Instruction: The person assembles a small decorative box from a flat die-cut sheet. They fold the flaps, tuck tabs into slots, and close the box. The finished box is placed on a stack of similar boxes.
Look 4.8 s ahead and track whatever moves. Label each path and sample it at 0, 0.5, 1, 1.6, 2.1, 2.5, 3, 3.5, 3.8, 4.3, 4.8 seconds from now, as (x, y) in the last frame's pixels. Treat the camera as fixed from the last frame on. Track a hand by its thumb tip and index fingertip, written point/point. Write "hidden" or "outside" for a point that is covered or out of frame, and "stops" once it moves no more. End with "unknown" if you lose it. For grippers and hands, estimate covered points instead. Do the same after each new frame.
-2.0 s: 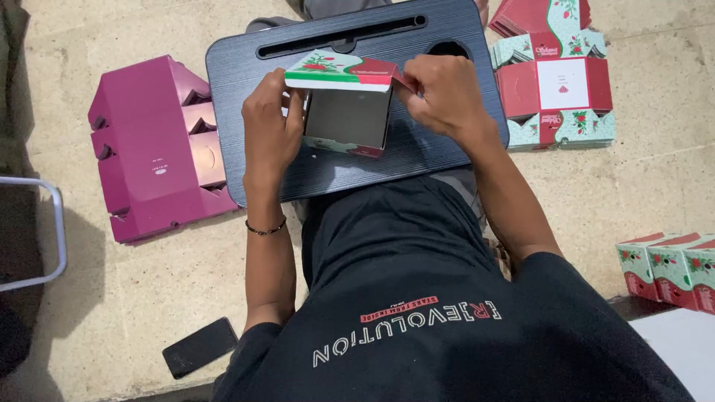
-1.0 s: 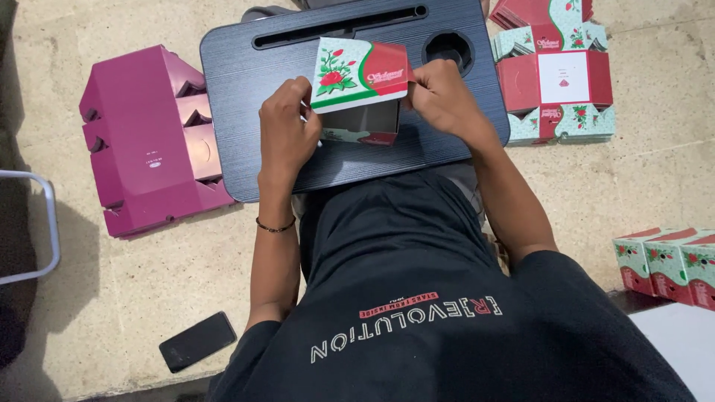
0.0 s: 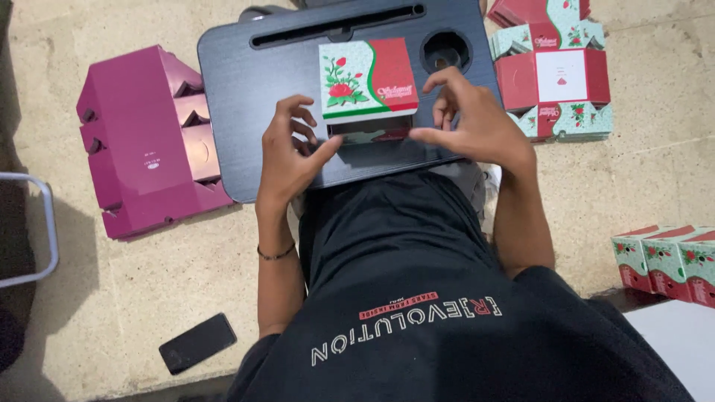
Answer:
red and mint floral gift box: (368, 89) (357, 80) (358, 76) (357, 81) (349, 107) (362, 112) (368, 114) (376, 137) (413, 134) (665, 160) (629, 205)
left hand: (340, 139)/(310, 104) (327, 120)/(330, 104) (319, 117)/(326, 109) (317, 119)/(301, 91) (354, 157)/(303, 85) (359, 170)/(333, 125) (365, 180)/(344, 117) (364, 193)/(334, 102) (377, 193)/(346, 108) (365, 164)/(342, 102) (364, 161)/(340, 105)
right hand: (420, 134)/(428, 94) (405, 112)/(401, 95) (402, 108)/(400, 98) (394, 100)/(404, 92) (385, 90)/(392, 87) (396, 88)/(406, 83) (396, 83)/(401, 93) (367, 201)/(370, 135) (397, 185)/(395, 120) (632, 173)/(678, 122) (601, 211)/(629, 183)

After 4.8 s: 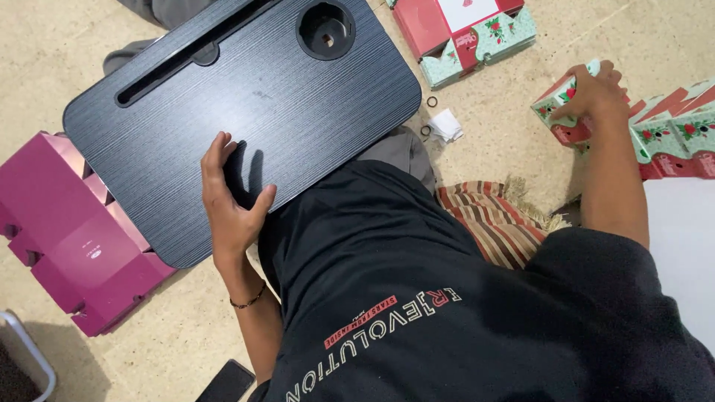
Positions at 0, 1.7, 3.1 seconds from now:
red and mint floral gift box: (573, 104) hidden (576, 162)
left hand: (274, 182)/(223, 134) (287, 160)/(250, 122) (272, 180)/(238, 135)
right hand: (551, 117)/(570, 78) (598, 122)/(618, 106) (444, 105)/(431, 73)

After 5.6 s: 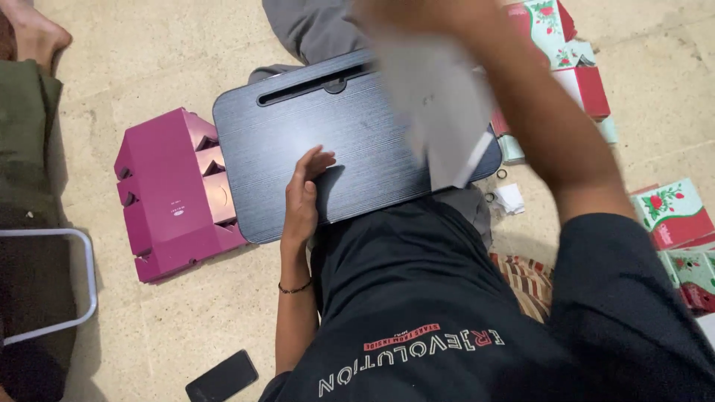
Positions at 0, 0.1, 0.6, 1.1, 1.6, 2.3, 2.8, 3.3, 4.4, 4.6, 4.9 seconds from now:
floral die-cut box sheet: hidden (381, 109) (333, 104) (317, 99) (309, 103) (298, 139) (292, 138) stops
left hand: (309, 180)/(319, 143) (313, 185)/(306, 148) (301, 169)/(294, 160) (334, 185)/(337, 165) (366, 207)/(359, 199) (358, 168)/(350, 150) (367, 172)/(356, 147) stops

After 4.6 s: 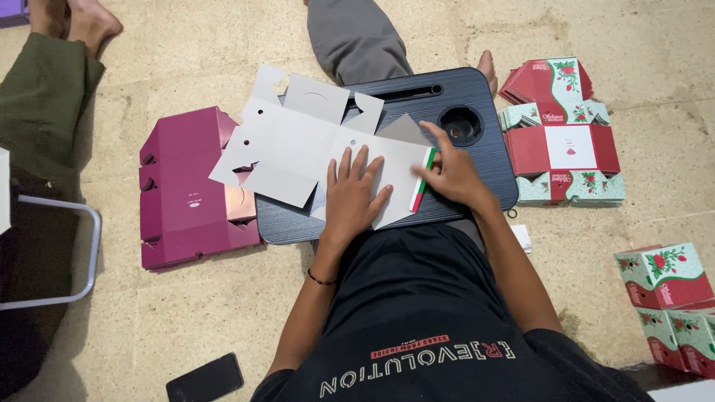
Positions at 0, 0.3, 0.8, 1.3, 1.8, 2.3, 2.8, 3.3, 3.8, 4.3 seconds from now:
floral die-cut box sheet: (322, 146) (323, 145) (323, 146) (324, 145) (358, 150) (347, 152) stops
left hand: (391, 187)/(381, 160) (392, 187)/(382, 160) (392, 187)/(382, 161) (393, 188)/(382, 161) (440, 217)/(433, 182) (353, 156)/(354, 155) (369, 174)/(362, 150) (376, 177)/(362, 150) stops
right hand: (415, 173)/(419, 125) (417, 170)/(415, 133) (419, 168)/(416, 131) (425, 159)/(418, 131) (448, 156)/(445, 129) (405, 181)/(406, 154) (397, 206)/(396, 182) (393, 199)/(407, 160) stops

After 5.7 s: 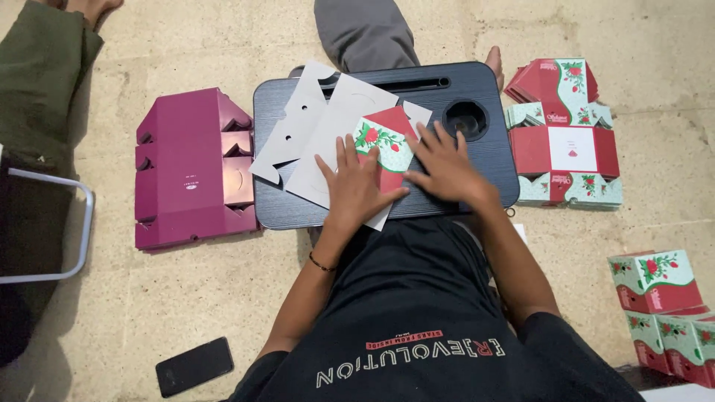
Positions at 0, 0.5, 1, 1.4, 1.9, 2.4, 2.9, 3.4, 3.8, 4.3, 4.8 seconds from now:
floral die-cut box sheet: (343, 143) (341, 142) (349, 130) (357, 132) (356, 156) (337, 161) stops
left hand: (408, 188)/(376, 148) (380, 218)/(375, 156) (358, 174)/(349, 163) (390, 158)/(367, 147) (375, 166)/(365, 155) (363, 192)/(351, 157) (372, 186)/(363, 160) (371, 186)/(364, 161) (371, 186)/(364, 160) (372, 186)/(364, 160) (367, 182)/(357, 160)
right hand: (405, 176)/(405, 135) (415, 139)/(429, 113) (379, 224)/(381, 223) (443, 130)/(455, 116) (415, 166)/(439, 144) (389, 212)/(385, 193) (395, 160)/(384, 144) (385, 165)/(378, 148) (386, 168)/(380, 152) (384, 168)/(379, 148) (381, 172)/(382, 141)

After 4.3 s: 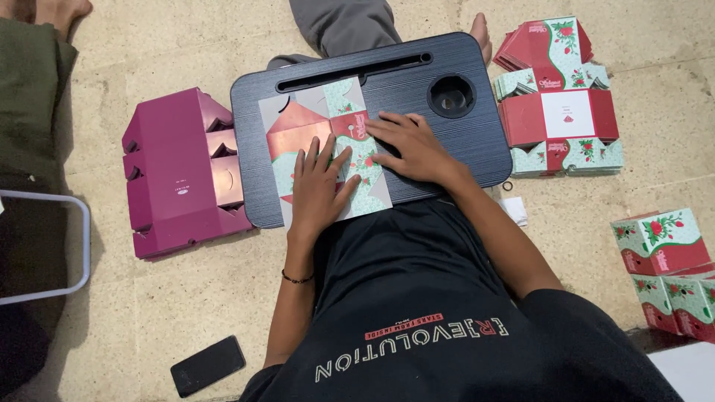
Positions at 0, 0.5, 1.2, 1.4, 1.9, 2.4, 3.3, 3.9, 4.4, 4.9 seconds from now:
floral die-cut box sheet: (324, 151) (324, 150) (331, 144) (337, 138) (381, 118) (348, 133) (353, 139) stops
left hand: (360, 175)/(350, 150) (355, 172)/(343, 151) (285, 155)/(280, 129) (243, 156)/(241, 137) (300, 162)/(310, 152) (296, 155)/(302, 155) (315, 160)/(314, 150) (320, 160)/(313, 152) (330, 160)/(315, 141) (329, 163)/(314, 143)
right hand: (371, 156)/(364, 136) (369, 160)/(366, 128) (371, 196)/(371, 143) (432, 147)/(425, 135) (449, 114)/(457, 89) (347, 196)/(336, 189) (399, 134)/(395, 120) (397, 142)/(396, 136) (396, 146)/(397, 143) (395, 146)/(398, 149)

